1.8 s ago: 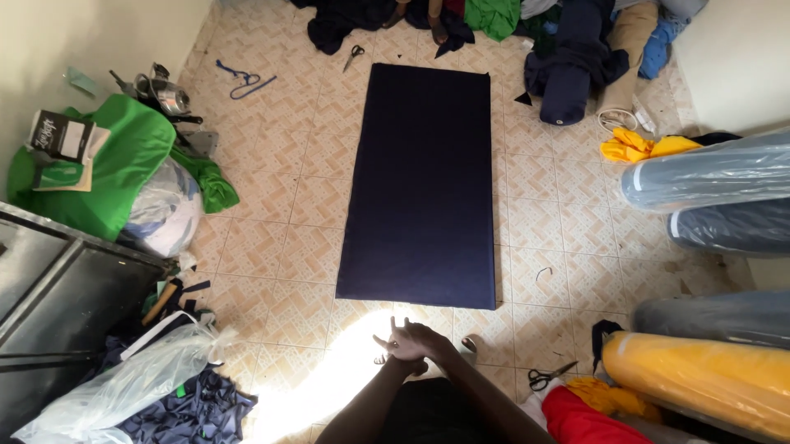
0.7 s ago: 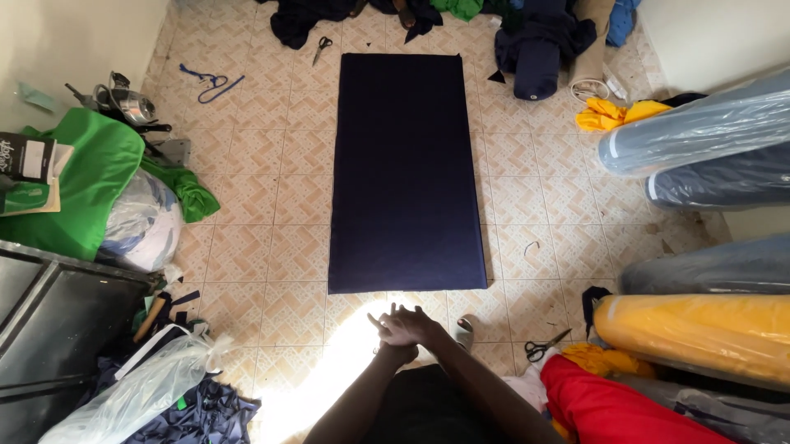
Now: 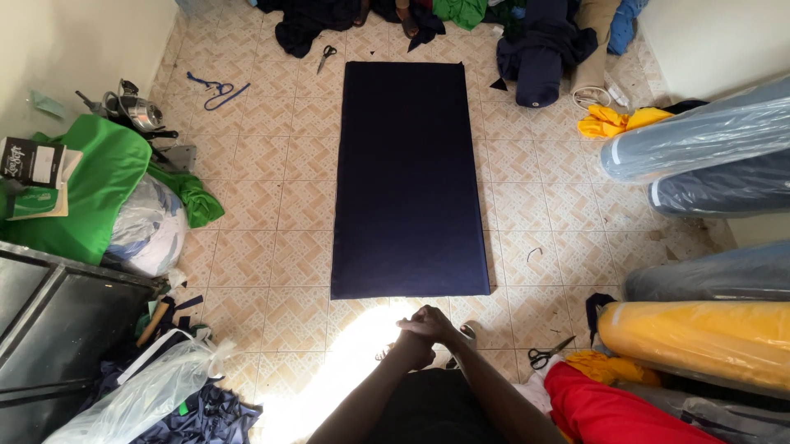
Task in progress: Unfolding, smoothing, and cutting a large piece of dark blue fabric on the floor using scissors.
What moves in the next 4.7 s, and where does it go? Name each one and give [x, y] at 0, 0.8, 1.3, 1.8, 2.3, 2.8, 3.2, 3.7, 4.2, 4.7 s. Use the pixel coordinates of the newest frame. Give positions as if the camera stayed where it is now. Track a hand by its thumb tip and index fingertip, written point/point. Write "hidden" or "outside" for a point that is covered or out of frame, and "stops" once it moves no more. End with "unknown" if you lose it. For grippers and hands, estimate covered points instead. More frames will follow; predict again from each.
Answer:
dark blue fabric sheet: hidden hidden hidden hidden hidden hidden [244, 74] [376, 204] [426, 223] [385, 206]
left hand: [434, 350]/[424, 340] [417, 353]/[413, 349] [416, 356]/[416, 355] [405, 356]/[404, 353] [386, 359]/[384, 355] [377, 273]/[371, 267] [315, 190]/[251, 188] [351, 290]/[347, 293] [262, 303]/[260, 311] [336, 310]/[332, 320]
right hand: [396, 326]/[407, 335] [397, 333]/[403, 345] [396, 332]/[406, 345] [413, 325]/[419, 336] [425, 332]/[416, 337] [433, 288]/[436, 278] [394, 203]/[409, 182] [423, 275]/[421, 283] [550, 327]/[561, 339] [493, 319]/[500, 316]

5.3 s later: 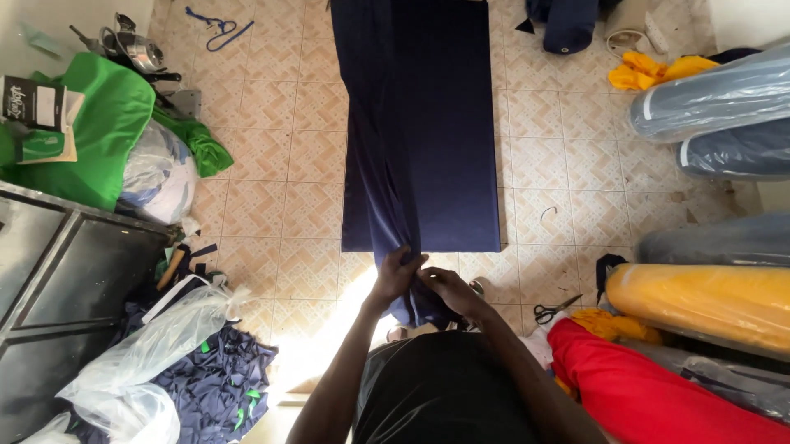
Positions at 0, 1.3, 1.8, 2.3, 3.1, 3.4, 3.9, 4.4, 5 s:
dark blue fabric sheet: [377, 148] [421, 89] [430, 110] [425, 130] [438, 131] [467, 136] [480, 136] [507, 141] [500, 134]
left hand: [421, 256]/[416, 261] [437, 212]/[426, 207] [353, 211]/[333, 204] [376, 231]/[364, 231] [373, 223]/[373, 228] [380, 213]/[394, 227] [384, 205]/[381, 216] [277, 215]/[278, 223] [387, 249]/[377, 251]
right hand: [424, 277]/[428, 279] [450, 216]/[437, 223] [482, 208]/[480, 207] [480, 237]/[477, 236] [477, 248]/[483, 257] [510, 257]/[509, 265] [563, 240]/[564, 246] [736, 241]/[737, 251] [614, 252]/[620, 249]

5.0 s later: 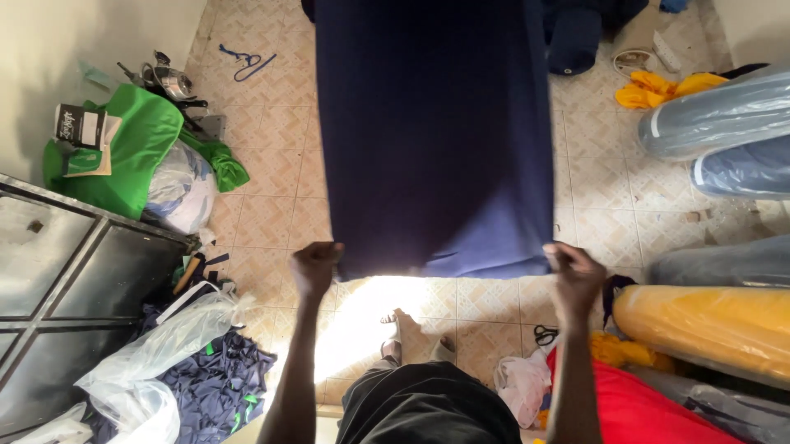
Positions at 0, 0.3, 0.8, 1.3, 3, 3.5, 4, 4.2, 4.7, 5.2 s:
dark blue fabric sheet: [436, 136] [429, 148] [421, 173] [420, 166] [303, 89] [269, 109] [360, 137] [402, 176] [420, 220] [419, 224]
left hand: [341, 243]/[333, 245] [404, 255]/[400, 252] [428, 264]/[422, 262] [436, 263]/[425, 266] unknown
right hand: [546, 247]/[551, 244] [458, 255]/[460, 250] [429, 280]/[429, 274] [421, 282]/[429, 283] [412, 299]/[406, 287] [438, 279]/[435, 276] [533, 202]/[538, 205] [529, 194]/[535, 201] [500, 238]/[505, 243] [492, 247]/[495, 249]

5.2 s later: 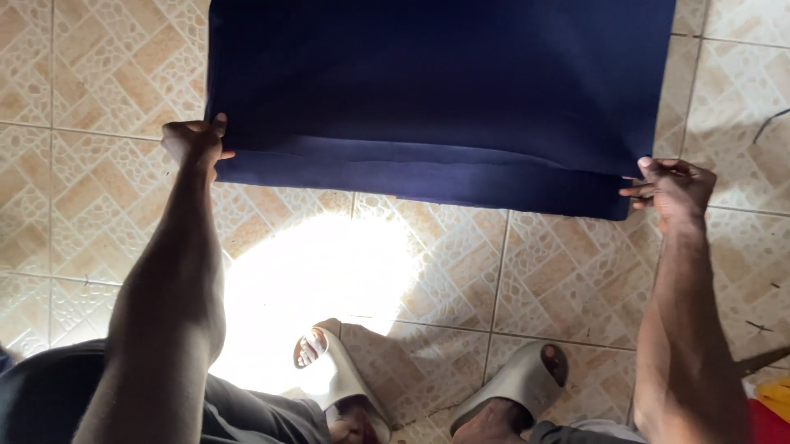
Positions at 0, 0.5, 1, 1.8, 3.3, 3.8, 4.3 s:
dark blue fabric sheet: [434, 76] [434, 55] [423, 88] [436, 105] [411, 39] outside outside
left hand: [228, 114]/[220, 135] [242, 124]/[227, 136] [239, 135]/[233, 150] [246, 139]/[232, 145] [657, 148]/[659, 110] stops
right hand: [638, 157]/[645, 165] [635, 174]/[640, 180] [631, 188]/[635, 193] [629, 196]/[636, 203] [633, 192]/[646, 184] outside unknown

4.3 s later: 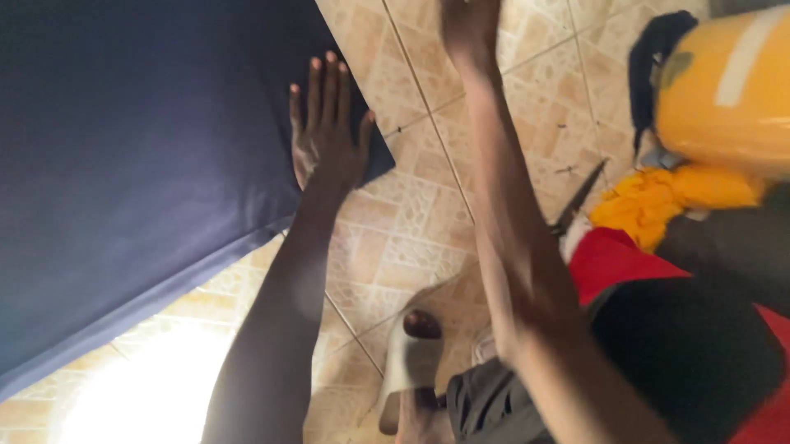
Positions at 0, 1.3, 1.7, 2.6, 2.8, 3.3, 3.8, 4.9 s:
dark blue fabric sheet: [154, 148] [154, 148] [154, 148] [154, 148] [154, 148] [18, 14] [20, 28] [12, 31]
large black-handled scissors: [571, 210] [543, 167] outside [213, 263] [242, 251] [300, 230] [296, 230] [273, 246]
left hand: [375, 115]/[345, 68] [283, 288]/[292, 290] [223, 319]/[209, 312] [235, 250]/[231, 253] [178, 270]/[195, 268] [186, 288]/[188, 293] [219, 288]/[204, 297] [222, 294]/[205, 306]

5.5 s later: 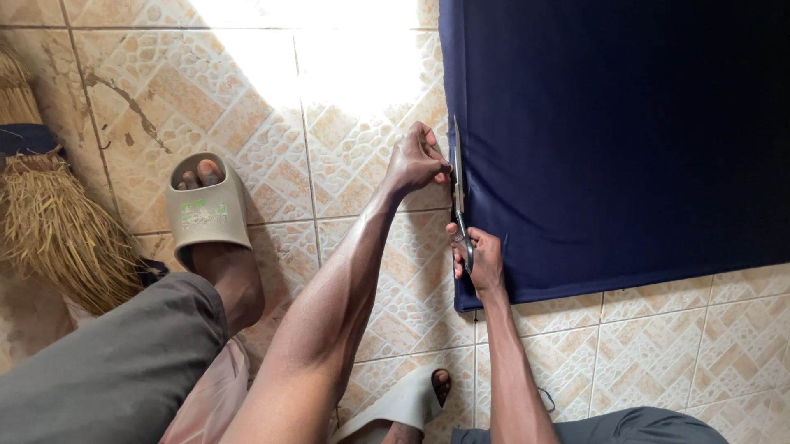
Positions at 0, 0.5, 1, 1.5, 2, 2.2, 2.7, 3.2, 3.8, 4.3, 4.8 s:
dark blue fabric sheet: [620, 146] [620, 136] [623, 134] [620, 140] [612, 134] [610, 127] [608, 127] [602, 130] [589, 157] [596, 150] [602, 148]
large black-handled scissors: [459, 200] [457, 177] [453, 171] [454, 165] [454, 153] [453, 152] [455, 147] [447, 134] [461, 119] [464, 115] [461, 110]
left hand: [445, 166]/[438, 147] [442, 167]/[437, 146] [447, 96]/[443, 104] [445, 100]/[442, 113] [446, 102]/[444, 111] [443, 100]/[443, 109] [442, 104]/[442, 109] [447, 45]/[436, 55] [462, 10]/[448, 38] [451, 24]/[448, 55] [444, 33]/[443, 48]
right hand: [447, 226]/[453, 246] [447, 202]/[450, 227] [438, 193]/[445, 219] [440, 191]/[446, 213] [438, 178]/[445, 203] [435, 180]/[444, 204] [437, 166]/[443, 193] [431, 150]/[437, 176] [450, 143]/[451, 172] [458, 139]/[457, 171] [456, 131]/[456, 165]

